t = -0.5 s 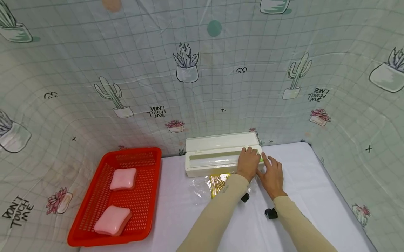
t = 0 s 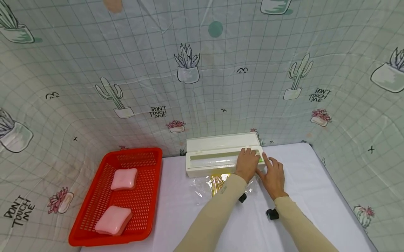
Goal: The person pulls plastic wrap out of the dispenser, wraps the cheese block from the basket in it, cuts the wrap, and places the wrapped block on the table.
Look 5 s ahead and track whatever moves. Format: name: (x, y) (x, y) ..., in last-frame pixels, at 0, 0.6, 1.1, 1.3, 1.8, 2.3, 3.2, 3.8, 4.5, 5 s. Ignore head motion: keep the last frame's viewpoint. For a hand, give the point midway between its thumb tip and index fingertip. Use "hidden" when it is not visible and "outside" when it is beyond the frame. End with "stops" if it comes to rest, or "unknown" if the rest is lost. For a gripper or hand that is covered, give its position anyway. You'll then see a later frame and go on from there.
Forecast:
green slide cutter: (261, 160) (258, 160) (256, 161) (255, 161) (243, 162) (243, 163) (229, 164) (226, 164) (208, 165) (198, 165)
left hand: (256, 161) (254, 161) (252, 160) (252, 159) (242, 161) (245, 162) (232, 163) (228, 163) (211, 164) (201, 166)

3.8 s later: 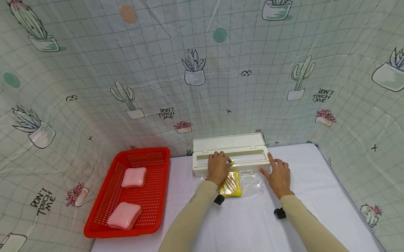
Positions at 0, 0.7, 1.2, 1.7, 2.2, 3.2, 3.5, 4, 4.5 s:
green slide cutter: (231, 163) (214, 164) (204, 165) (195, 166) stops
left hand: (233, 162) (217, 164) (207, 165) (198, 165) (210, 166) (205, 182) (208, 178) (214, 172) (212, 178)
right hand: (265, 160) (265, 160) (265, 160) (267, 160) (266, 160) (265, 182) (264, 183) (258, 179) (257, 180)

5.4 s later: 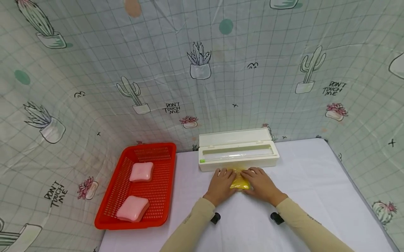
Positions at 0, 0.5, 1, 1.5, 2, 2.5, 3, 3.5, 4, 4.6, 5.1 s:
yellow cheese block: (239, 180) (235, 191) (233, 190) (233, 190) (234, 190) (233, 190) (233, 190) (234, 198) (235, 201) stops
clear plastic wrap sheet: (239, 180) (235, 192) (233, 195) (233, 192) (234, 187) (233, 186) (233, 186) (233, 192) (234, 194) (235, 196) (235, 198)
left hand: (238, 181) (235, 188) (230, 189) (230, 204) (228, 189) (231, 190) (231, 194) (232, 202) (233, 203) (226, 182) (229, 183)
right hand: (243, 181) (240, 195) (245, 201) (241, 202) (242, 194) (239, 191) (238, 193) (239, 202) (239, 203) (240, 180) (239, 183)

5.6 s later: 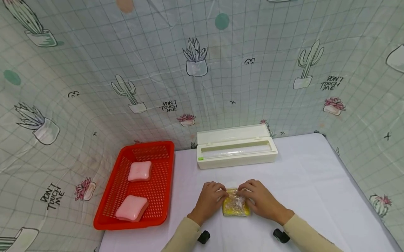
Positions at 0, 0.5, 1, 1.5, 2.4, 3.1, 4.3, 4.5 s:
yellow cheese block: (236, 203) (235, 200) (235, 200) (235, 200) (236, 200) (236, 199) (250, 195) (261, 192)
clear plastic wrap sheet: (236, 202) (235, 200) (235, 200) (235, 200) (236, 200) (236, 199) (250, 195) (261, 192)
left hand: (229, 195) (232, 199) (232, 200) (233, 200) (233, 204) (226, 194) (247, 196) (257, 193)
right hand: (241, 194) (240, 199) (240, 200) (239, 201) (244, 192) (244, 189) (256, 194) (266, 191)

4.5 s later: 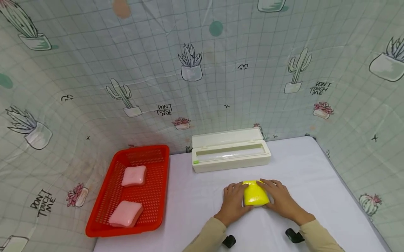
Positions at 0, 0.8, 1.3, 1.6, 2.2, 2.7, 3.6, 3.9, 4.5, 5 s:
yellow cheese block: (255, 194) (289, 184) (298, 180) (298, 180) (302, 180) stops
clear plastic wrap sheet: (255, 194) (289, 184) (298, 180) (298, 180) (302, 180) stops
left hand: (251, 195) (284, 185) (288, 185) (279, 186) (220, 166) (203, 165) (205, 158) (205, 157) (202, 157) (201, 156)
right hand: (260, 193) (295, 184) (303, 181) (303, 180) (277, 170) (261, 159) (259, 154) (259, 152) stops

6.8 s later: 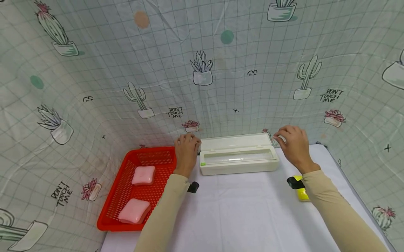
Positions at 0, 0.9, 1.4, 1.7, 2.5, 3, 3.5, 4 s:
clear plastic wrap sheet: (237, 148) (238, 142) (238, 139) (238, 136) (237, 129) (238, 126) (238, 129) (240, 147)
left hand: (202, 141) (196, 130) (194, 123) (193, 117) (189, 103) (188, 99) (188, 104) (192, 142)
right hand: (276, 137) (280, 124) (283, 114) (284, 108) (286, 92) (288, 86) (291, 91) (293, 130)

